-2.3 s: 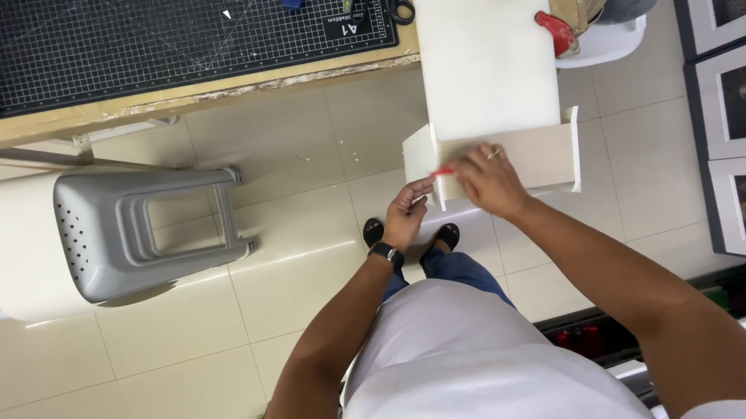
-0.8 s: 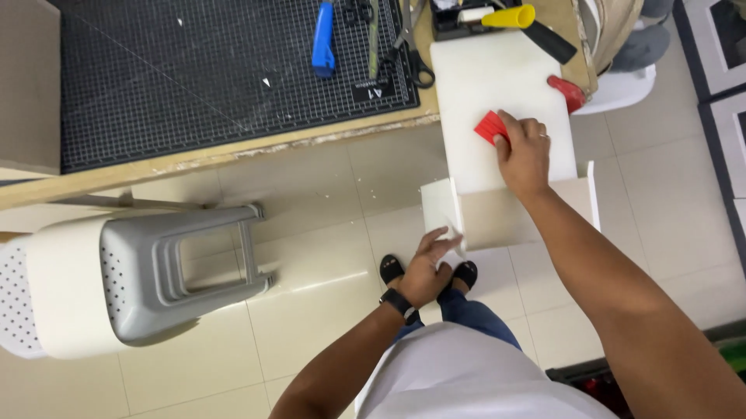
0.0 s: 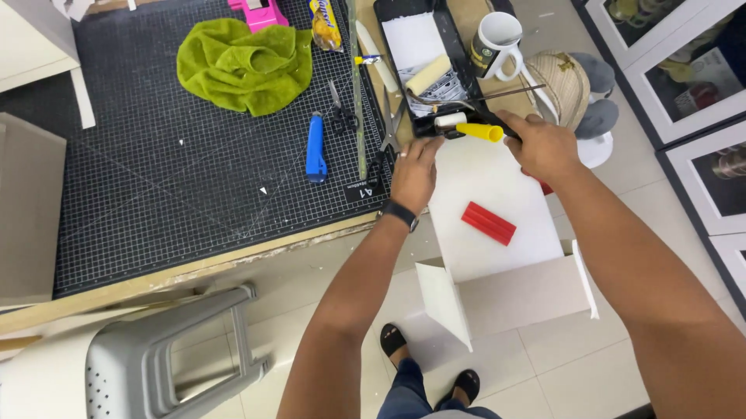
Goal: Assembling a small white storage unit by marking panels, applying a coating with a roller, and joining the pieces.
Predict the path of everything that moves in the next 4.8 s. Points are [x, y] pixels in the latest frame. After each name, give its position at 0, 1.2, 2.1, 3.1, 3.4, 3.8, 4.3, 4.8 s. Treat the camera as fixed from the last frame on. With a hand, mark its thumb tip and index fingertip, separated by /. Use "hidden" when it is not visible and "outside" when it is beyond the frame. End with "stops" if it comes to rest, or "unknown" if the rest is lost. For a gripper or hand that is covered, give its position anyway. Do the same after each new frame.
paint roller with black handle: [428, 74] [414, 42] [435, 91] [430, 81] [440, 96] [434, 68] [523, 144] [570, 301]
left hand: [436, 161]/[444, 139] [462, 123]/[461, 116] [419, 154]/[429, 135] [421, 157]/[429, 140] [418, 160]/[428, 138] [416, 158]/[426, 140] [391, 319]/[393, 308] [467, 238]/[489, 215]
right hand: [507, 140]/[497, 115] [460, 77]/[457, 61] [484, 80]/[473, 80] [474, 85]/[464, 80] [487, 94]/[476, 91] [475, 92]/[470, 86] [660, 260]/[655, 222] [725, 325]/[694, 308]

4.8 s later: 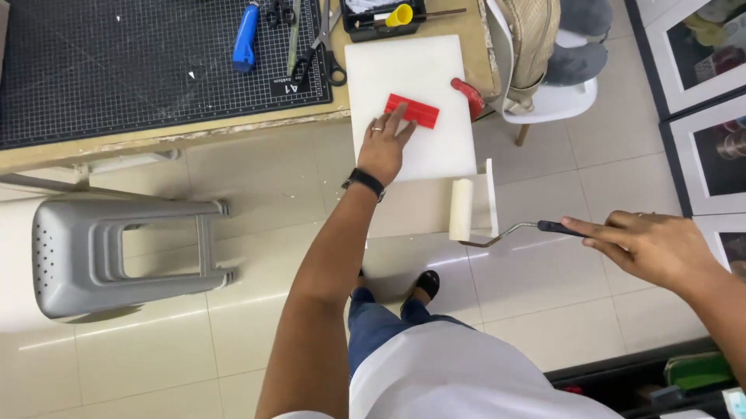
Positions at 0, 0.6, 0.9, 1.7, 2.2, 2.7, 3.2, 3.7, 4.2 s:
paint roller with black handle: [462, 209] [436, 216] [411, 221] [471, 202] [458, 177] [473, 183] [473, 184] [464, 184] [463, 184]
left hand: [386, 147]/[410, 125] [399, 242]/[354, 207] [398, 242]/[353, 208] [401, 243]/[349, 213] [437, 239]/[435, 244] [436, 239]/[435, 245] [433, 243]/[433, 244] [435, 244]/[435, 245] [429, 241]/[428, 246]
right hand: [594, 241]/[568, 221] [557, 233]/[530, 214] [530, 236]/[504, 221] [602, 219]/[578, 200] [582, 226]/[573, 205] [590, 241]/[583, 219] [589, 240]/[582, 218] [580, 237]/[572, 215] [577, 235]/[570, 215]

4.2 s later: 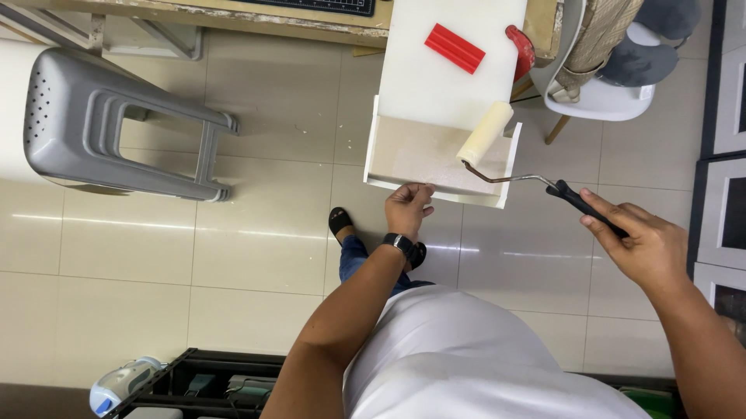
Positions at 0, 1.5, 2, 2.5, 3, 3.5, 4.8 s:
paint roller with black handle: [485, 133] [479, 141] [476, 144] [475, 146] [474, 143] [479, 144] [486, 148]
left hand: [431, 187]/[428, 192] [414, 198]/[412, 192] [417, 190]/[417, 192] [413, 204]/[406, 212] [318, 181]/[323, 172] [345, 56]/[337, 20] [410, 211]/[399, 204]
right hand: [587, 214]/[587, 190] [581, 221]/[582, 196] [579, 222]/[579, 197] [578, 221]/[578, 197] [576, 220]/[578, 195] [580, 228]/[582, 202] [583, 226]/[586, 202]

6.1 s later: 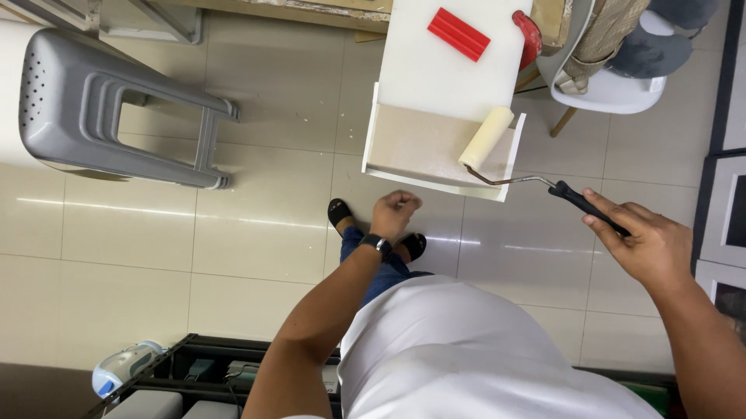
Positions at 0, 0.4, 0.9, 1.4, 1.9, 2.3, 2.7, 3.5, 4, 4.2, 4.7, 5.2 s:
paint roller with black handle: [486, 137] [480, 160] [488, 157] [465, 138] [451, 143] [411, 137] [394, 133] [403, 137] [368, 135] [428, 144] [469, 145] [505, 148]
left hand: [416, 201]/[418, 203] [384, 199]/[350, 154] [399, 172]/[358, 122] [397, 165]/[357, 119] [398, 165]/[357, 118] [399, 167]/[358, 118] [399, 167]/[358, 119] [393, 168]/[359, 119] [399, 171]/[358, 119] [399, 170]/[359, 119] stops
right hand: [588, 213]/[591, 189] [606, 206]/[585, 184] [616, 199]/[593, 170] [593, 183]/[566, 156] [577, 177]/[548, 151] [527, 174]/[504, 149] [508, 168]/[487, 145] [516, 178]/[493, 153] [484, 178]/[463, 156] [558, 190]/[530, 162] [596, 192]/[574, 166] [635, 197]/[616, 171]

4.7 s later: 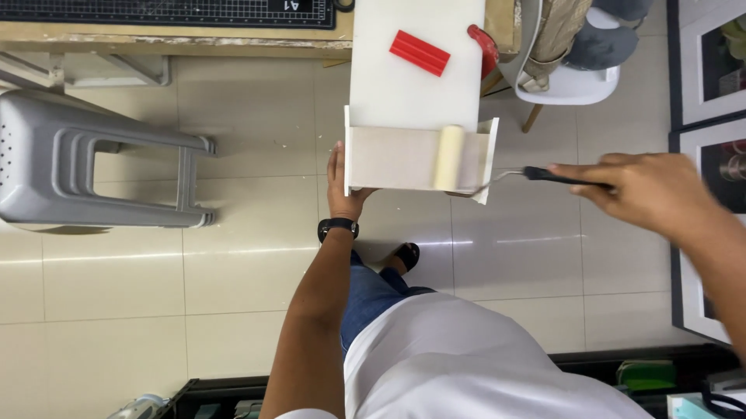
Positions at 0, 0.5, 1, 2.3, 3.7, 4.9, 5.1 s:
paint roller with black handle: [449, 157] [484, 156] [475, 156] [479, 160] [508, 180] [411, 169] [403, 137]
right hand: [575, 189]/[551, 166] [612, 189]/[591, 166] [608, 191]/[587, 170] [617, 201]/[593, 186] [543, 285]/[553, 262] [438, 287]/[447, 259] [410, 255]/[418, 234]

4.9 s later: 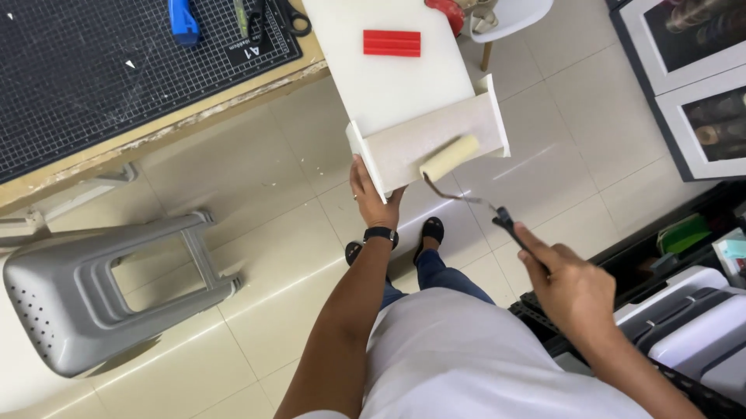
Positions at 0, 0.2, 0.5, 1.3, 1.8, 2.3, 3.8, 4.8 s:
paint roller with black handle: [450, 157] [430, 132] [439, 173] [377, 132] [380, 150] [371, 140] [389, 173] [386, 131]
right hand: [527, 250]/[523, 222] [487, 234]/[485, 212] [498, 277]/[496, 254] [431, 238]/[428, 212] [435, 249]/[433, 224] [427, 243]/[424, 216] [450, 270]/[447, 245] [457, 222]/[448, 199]

